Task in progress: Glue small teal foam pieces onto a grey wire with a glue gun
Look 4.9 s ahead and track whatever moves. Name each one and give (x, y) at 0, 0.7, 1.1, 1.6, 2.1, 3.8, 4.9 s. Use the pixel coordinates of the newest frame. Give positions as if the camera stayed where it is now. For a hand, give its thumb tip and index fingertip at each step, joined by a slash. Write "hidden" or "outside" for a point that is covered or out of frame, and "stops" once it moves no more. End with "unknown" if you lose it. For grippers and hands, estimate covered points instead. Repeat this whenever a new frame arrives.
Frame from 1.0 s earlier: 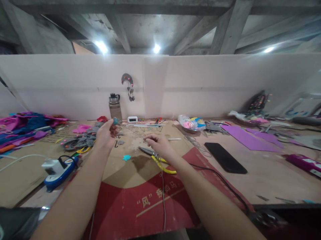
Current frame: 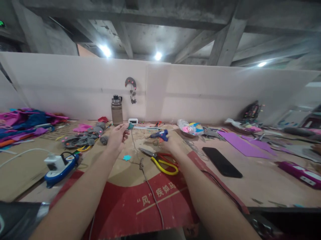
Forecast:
grey wire with teal foam piece: (130, 126) (132, 128) (133, 128) (133, 128) (134, 129) (131, 128) (142, 133)
blue glue gun: (156, 138) (152, 130) (151, 130) (151, 131) (150, 131) (154, 129) (168, 143)
left hand: (129, 125)/(128, 125) (131, 126)/(129, 127) (132, 126)/(131, 127) (132, 126)/(131, 127) (132, 126)/(131, 127) (129, 126)/(128, 127) (141, 130)/(140, 131)

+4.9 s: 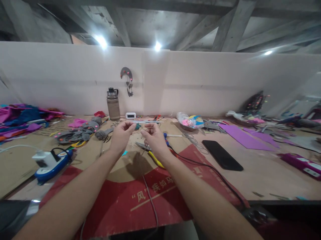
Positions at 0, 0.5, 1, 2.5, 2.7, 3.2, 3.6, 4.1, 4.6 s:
grey wire with teal foam piece: (137, 127) (140, 129) (140, 130) (142, 133) (142, 133) (144, 134) (142, 135) (146, 135) (146, 136)
left hand: (136, 124)/(135, 125) (139, 126)/(138, 127) (140, 127)/(139, 128) (142, 131)/(143, 131) (142, 132)/(143, 131) (144, 133)/(146, 131) (144, 133)/(144, 133) (135, 129)/(136, 131) (133, 130)/(130, 135)
right hand: (141, 131)/(145, 127) (144, 128)/(144, 130) (144, 128)/(145, 130) (145, 131)/(144, 132) (144, 131)/(144, 133) (145, 132)/(145, 133) (144, 133)/(144, 134) (149, 133)/(150, 135) (148, 134)/(149, 137)

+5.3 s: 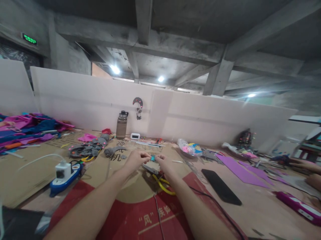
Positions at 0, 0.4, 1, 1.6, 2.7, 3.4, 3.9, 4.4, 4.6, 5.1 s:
grey wire with teal foam piece: (152, 158) (153, 158) (152, 156) (150, 158) (151, 153) (151, 155) (153, 156) (142, 143) (146, 146) (144, 147)
blue glue gun: hidden hidden hidden hidden hidden hidden hidden (164, 159) (163, 159) (171, 143)
left hand: (150, 158)/(152, 159) (146, 151)/(147, 152) (149, 153)/(149, 155) (151, 156)/(151, 157) (152, 153)/(151, 151) (154, 154)/(152, 154) (154, 155)/(152, 154) (142, 142)/(139, 140) (146, 146)/(144, 145) (145, 147)/(142, 146)
right hand: (155, 157)/(155, 159) (156, 156)/(155, 159) (155, 156)/(155, 158) (151, 157)/(151, 158) (155, 154)/(154, 152) (155, 154)/(153, 154) (155, 154)/(154, 155) (167, 160)/(169, 160) (164, 167)/(165, 165) (166, 152)/(166, 146)

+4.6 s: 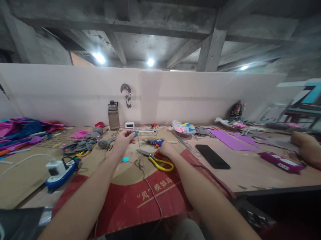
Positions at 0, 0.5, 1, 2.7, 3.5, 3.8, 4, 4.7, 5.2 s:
blue glue gun: (157, 143) (162, 126) (153, 128) hidden (152, 128) (150, 130) (148, 131) stops
right hand: (159, 150)/(160, 148) (158, 135)/(158, 130) (151, 136)/(150, 133) unknown

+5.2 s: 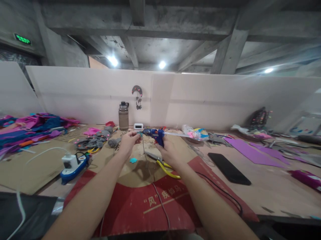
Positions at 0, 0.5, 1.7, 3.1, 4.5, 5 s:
grey wire with teal foam piece: (141, 135) (141, 136) (146, 135) (154, 147) (152, 142) (153, 142)
blue glue gun: (157, 135) (157, 136) (177, 149) stops
left hand: (142, 134)/(140, 134) (142, 134)/(140, 135) (146, 136)/(145, 136) (154, 144)/(154, 144) (153, 142)/(150, 139) (156, 143)/(154, 142)
right hand: (157, 143)/(155, 138) (156, 144)/(155, 137) (169, 141)/(170, 141) (157, 145)/(155, 146) (156, 142)/(155, 144) (157, 140)/(156, 146)

